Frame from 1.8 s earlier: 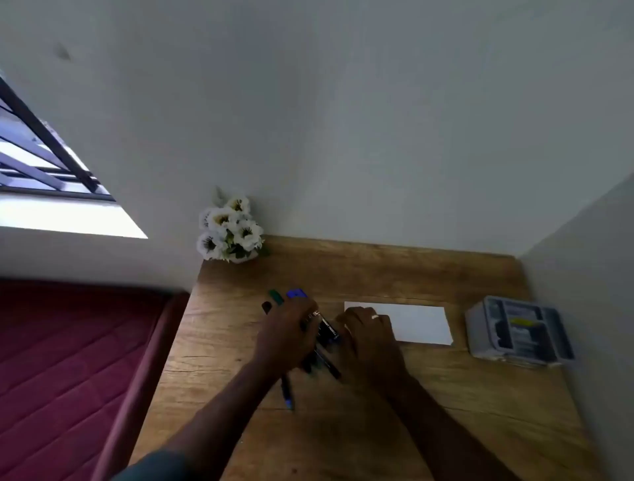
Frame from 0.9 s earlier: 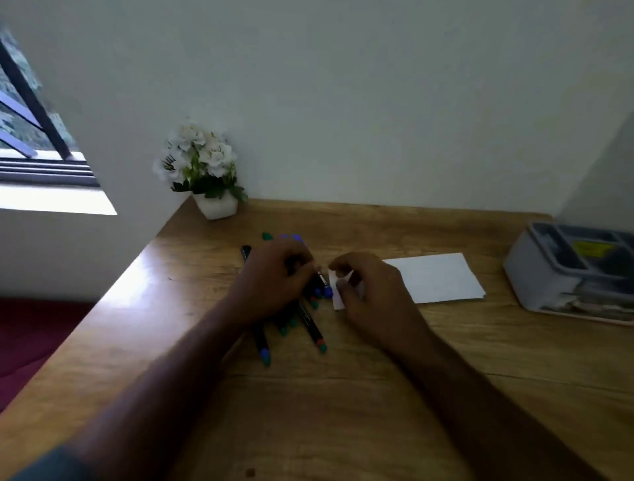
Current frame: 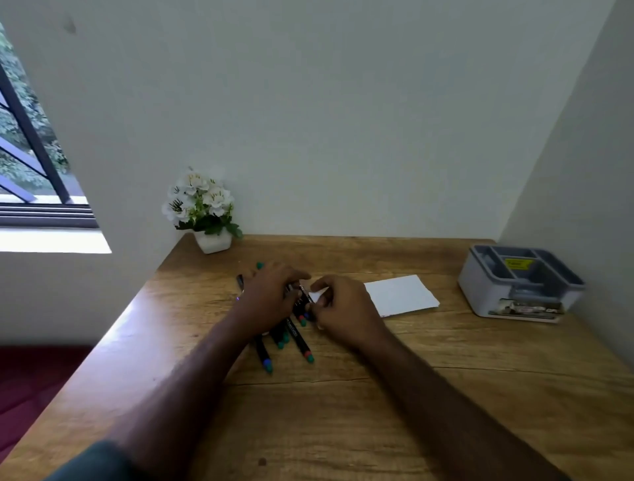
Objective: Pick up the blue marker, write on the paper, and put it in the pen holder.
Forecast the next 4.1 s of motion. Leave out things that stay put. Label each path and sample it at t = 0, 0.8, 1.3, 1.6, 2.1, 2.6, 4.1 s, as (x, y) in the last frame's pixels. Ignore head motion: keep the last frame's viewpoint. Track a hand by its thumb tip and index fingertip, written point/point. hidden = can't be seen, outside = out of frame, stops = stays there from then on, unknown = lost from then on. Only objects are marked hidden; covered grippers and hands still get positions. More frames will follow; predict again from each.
thick blue marker with black and silver barrel: (305, 296) (353, 271) (363, 270) (396, 260) (379, 298) (383, 295) (367, 307)
white folded paper: (381, 299) (381, 299) (381, 299) (381, 299) (372, 316) (355, 317) (355, 317)
left hand: (299, 285)/(310, 270) (330, 280)/(342, 277) (336, 281)/(339, 297) (315, 286)/(322, 274) (324, 283)/(323, 278) (338, 315)/(330, 290) (331, 313)/(313, 299)
right hand: (309, 305)/(311, 289) (334, 261)/(333, 274) (347, 258)/(359, 278) (377, 247)/(373, 262) (354, 300)/(353, 308) (353, 304)/(357, 306) (332, 314)/(345, 321)

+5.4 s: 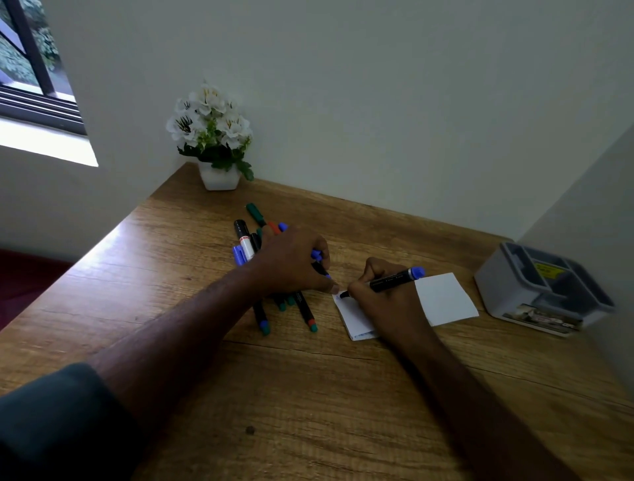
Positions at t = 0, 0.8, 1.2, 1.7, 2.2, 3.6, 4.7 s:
thick blue marker with black and silver barrel: (382, 284) (388, 282) (392, 281) (389, 280) (398, 283) (400, 281) (417, 271)
left hand: (339, 282)/(327, 263) (340, 282)/(326, 262) (340, 283)/(327, 262) (339, 283)/(325, 262) (341, 284)/(325, 263) (340, 283)/(326, 263) (342, 234)/(344, 234)
right hand: (349, 283)/(363, 293) (355, 281)/(367, 292) (357, 280)/(370, 292) (357, 278)/(371, 289) (363, 283)/(374, 293) (365, 280)/(376, 289) (393, 257)/(385, 272)

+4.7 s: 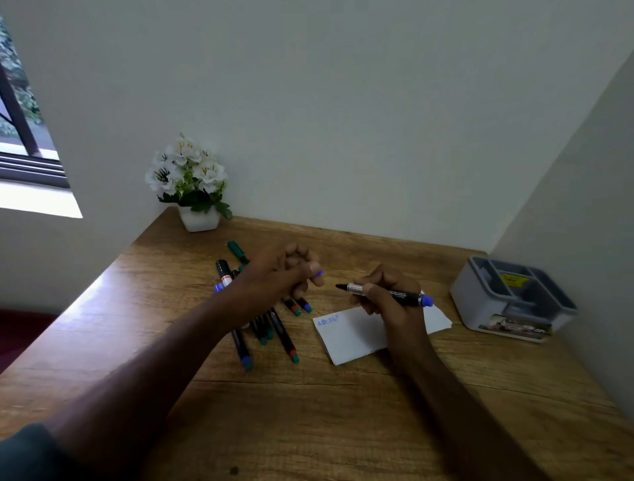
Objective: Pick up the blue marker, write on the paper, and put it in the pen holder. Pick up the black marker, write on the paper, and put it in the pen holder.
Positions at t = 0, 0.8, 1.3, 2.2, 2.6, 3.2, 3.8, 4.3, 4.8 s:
thick blue marker with black and silver barrel: (384, 294) (367, 294) (366, 292) (415, 242) (555, 253) (590, 288) (578, 302) stops
slim black marker with blue cap: (301, 301) (301, 301) (301, 301) (301, 301) (301, 301) (301, 301) (301, 301) (292, 290) (319, 248)
left hand: (315, 265)/(317, 264) (323, 284)/(332, 279) (322, 283)/(328, 282) (348, 264)/(352, 282) (461, 275)/(451, 290) (514, 277)/(511, 286) (421, 261)/(417, 266) (269, 271)/(267, 278) (305, 246)/(309, 237)
right hand: (362, 282)/(358, 297) (355, 286)/(356, 288) (350, 285)/(350, 293) (401, 253)/(392, 241) (566, 255)/(574, 260) (572, 289)/(587, 297) (472, 259)/(481, 261) (297, 297)/(304, 298) (332, 255)/(331, 263)

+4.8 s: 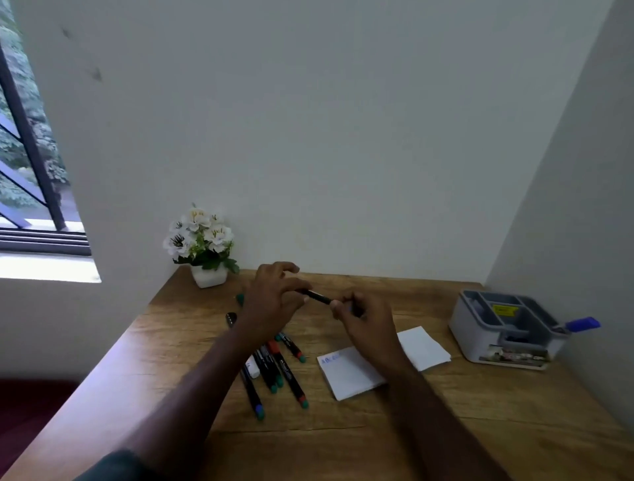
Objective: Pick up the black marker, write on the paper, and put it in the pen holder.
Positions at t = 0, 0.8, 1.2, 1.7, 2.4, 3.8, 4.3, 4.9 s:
slim black marker with blue cap: (319, 298) (350, 311) (386, 322) (389, 344) (385, 345) (388, 342) stops
left hand: (307, 295)/(310, 286) (326, 326)/(324, 345) (327, 340)/(325, 328) (329, 361)/(319, 322) (329, 361)/(330, 329) stops
right hand: (333, 301)/(332, 309) (343, 290)/(342, 313) (369, 311)/(377, 323) (356, 345)/(358, 354) (351, 346)/(356, 357) (354, 343)/(362, 354) stops

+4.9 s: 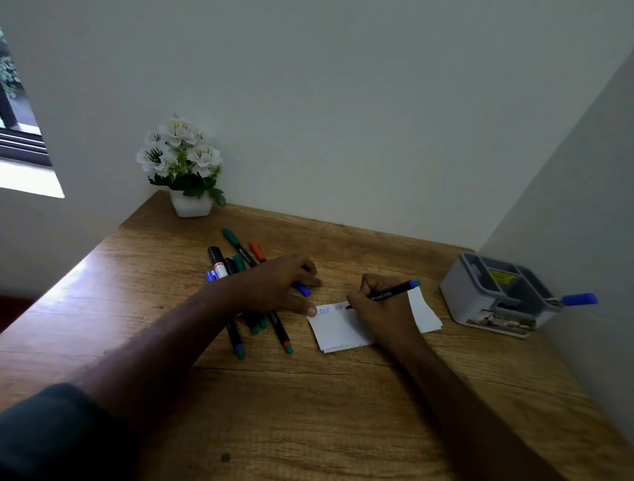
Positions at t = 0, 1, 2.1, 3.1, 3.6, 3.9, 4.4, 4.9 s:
slim black marker with blue cap: (383, 295) (387, 293) (391, 292) (390, 291) (389, 288) (390, 289) (371, 285) (373, 280)
left hand: (319, 309)/(324, 278) (318, 307)/(325, 276) (319, 307)/(324, 276) (295, 279)/(300, 274) (314, 277)/(319, 273) (326, 271)/(336, 267) (332, 277)/(341, 275) (336, 272)/(337, 286)
right hand: (350, 293)/(357, 304) (355, 291)/(365, 302) (359, 291)/(368, 301) (361, 282)/(361, 292) (364, 280)/(363, 286) (368, 280)/(367, 286) (355, 283)/(359, 282) (359, 276)/(362, 282)

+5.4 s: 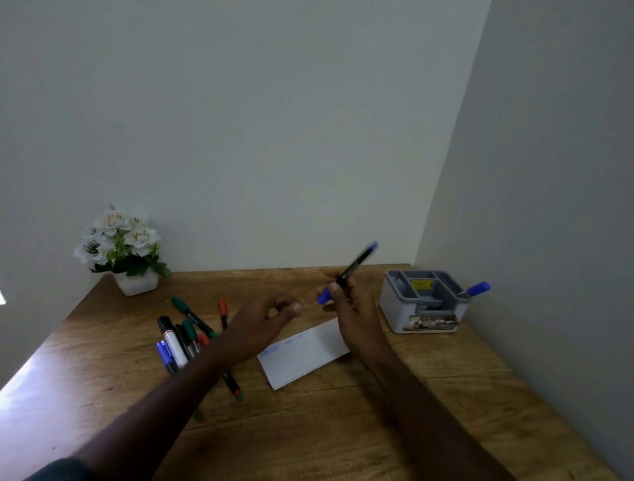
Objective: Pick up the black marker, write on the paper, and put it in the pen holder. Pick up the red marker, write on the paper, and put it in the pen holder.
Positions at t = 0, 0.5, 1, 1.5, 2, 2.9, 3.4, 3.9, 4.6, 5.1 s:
slim black marker with blue cap: (348, 273) (466, 256) (467, 280) (462, 286) stops
slim black marker with red cap: (224, 317) (224, 317) (224, 317) (224, 317) (224, 317) (264, 292) (296, 305) (324, 324) stops
left hand: (301, 304)/(305, 312) (392, 285)/(389, 280) (412, 283)/(410, 279) (364, 285)/(363, 287) (225, 307)/(222, 318) (249, 303)/(255, 294) (270, 325)/(290, 309) (270, 340)/(277, 329) (268, 357)/(273, 340) (268, 357)/(274, 339)
right hand: (333, 284)/(325, 275) (478, 253)/(474, 250) (465, 288)/(462, 282) (384, 276)/(382, 273) (247, 327)/(250, 330) (277, 281)/(275, 288) (290, 291)/(295, 309) (301, 331)/(303, 338) (309, 327)/(315, 334) (304, 328)/(311, 335)

